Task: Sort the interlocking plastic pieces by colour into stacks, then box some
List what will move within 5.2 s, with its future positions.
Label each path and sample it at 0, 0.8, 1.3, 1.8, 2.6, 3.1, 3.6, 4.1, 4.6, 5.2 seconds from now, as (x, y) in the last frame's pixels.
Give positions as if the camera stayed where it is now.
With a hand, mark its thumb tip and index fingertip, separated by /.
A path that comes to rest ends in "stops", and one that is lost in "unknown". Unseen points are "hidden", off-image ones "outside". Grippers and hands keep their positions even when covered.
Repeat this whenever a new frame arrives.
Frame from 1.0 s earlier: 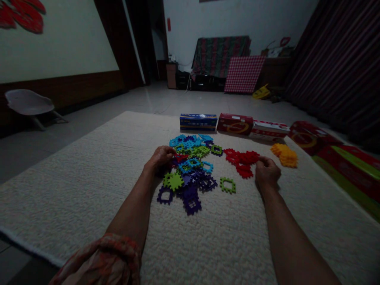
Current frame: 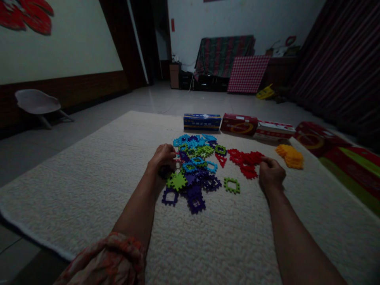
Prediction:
red square frame piece: (178, 158) (186, 160) (178, 156) (182, 149) (204, 155) (214, 160) (223, 159) (235, 157) (236, 158) hidden
left hand: (176, 155)/(176, 156) (183, 160)/(182, 162) (174, 154)/(174, 153) (179, 149)/(180, 147) (201, 155)/(201, 154) (211, 158)/(210, 159) (206, 154)/(207, 156) (191, 163)/(197, 160) (222, 189)/(220, 183) (210, 179)/(213, 178)
right hand: (263, 164)/(261, 158) (265, 163)/(264, 158) (265, 163)/(264, 158) (214, 169)/(210, 164) (204, 160)/(209, 152) (214, 162)/(214, 155) (224, 161)/(224, 152) (236, 162)/(234, 154) (239, 162)/(234, 156) (236, 187)/(232, 177)

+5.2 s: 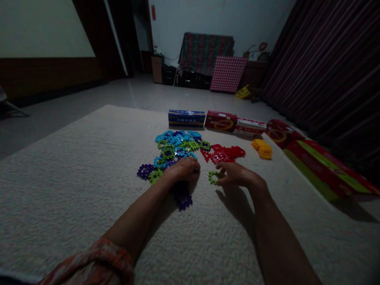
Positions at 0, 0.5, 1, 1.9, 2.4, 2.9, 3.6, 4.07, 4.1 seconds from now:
left hand: (195, 174)/(198, 172) (208, 156)/(212, 155) unknown
right hand: (219, 179)/(216, 170) (218, 175)/(215, 175) (237, 151)/(236, 147) (238, 156)/(236, 153) (235, 154)/(236, 149) (235, 153)/(233, 149) (239, 149)/(238, 145) stops

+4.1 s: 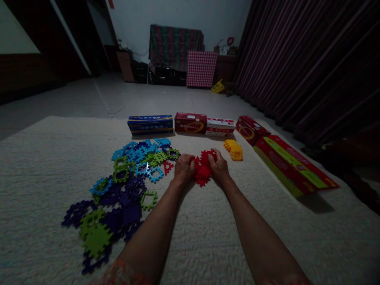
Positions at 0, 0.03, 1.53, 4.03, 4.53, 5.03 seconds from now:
red triangular piece: (167, 167) (167, 167) hidden hidden (208, 144) hidden
left hand: (191, 161)/(196, 159) (191, 161)/(196, 160) (172, 160)/(174, 157) (177, 153)/(182, 150) (175, 151)/(178, 148) (169, 148)/(170, 143)
right hand: (209, 154)/(210, 149) (210, 154)/(211, 149) (201, 160)/(200, 163) unknown

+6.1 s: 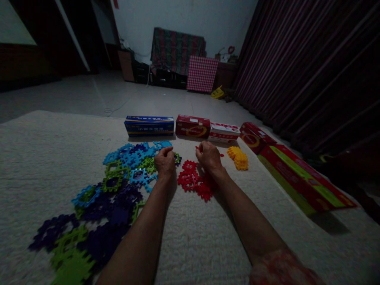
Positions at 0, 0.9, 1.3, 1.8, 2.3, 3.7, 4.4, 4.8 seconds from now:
red triangular piece: (199, 148) (195, 157) (202, 148) (198, 156) (198, 156) (197, 157) (216, 151) (214, 153)
left hand: (172, 152)/(173, 148) (174, 154)/(177, 149) (175, 154)/(177, 149) (180, 155)/(184, 151) (193, 164)/(195, 164) (188, 164)/(192, 162) (187, 164)/(192, 161) (179, 157)/(185, 153)
right hand: (198, 150)/(198, 151) (198, 162)/(193, 160) (200, 152)/(199, 148) (208, 160)/(206, 160) (208, 163)/(204, 163) (199, 162)/(197, 157) (211, 154)/(215, 149) (210, 157)/(214, 149)

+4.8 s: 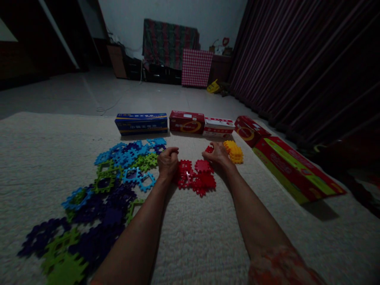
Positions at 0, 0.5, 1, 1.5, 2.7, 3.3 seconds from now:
right hand: (205, 153)/(210, 145) (204, 151)/(207, 147) (202, 151)/(206, 143) (206, 151)/(204, 149) (211, 154)/(203, 146) (201, 170)/(196, 162)

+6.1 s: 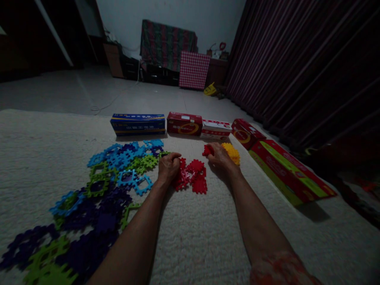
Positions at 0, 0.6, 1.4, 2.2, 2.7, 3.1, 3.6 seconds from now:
solid red square piece: (197, 165) (197, 165) (197, 163) (196, 161) (209, 148) stops

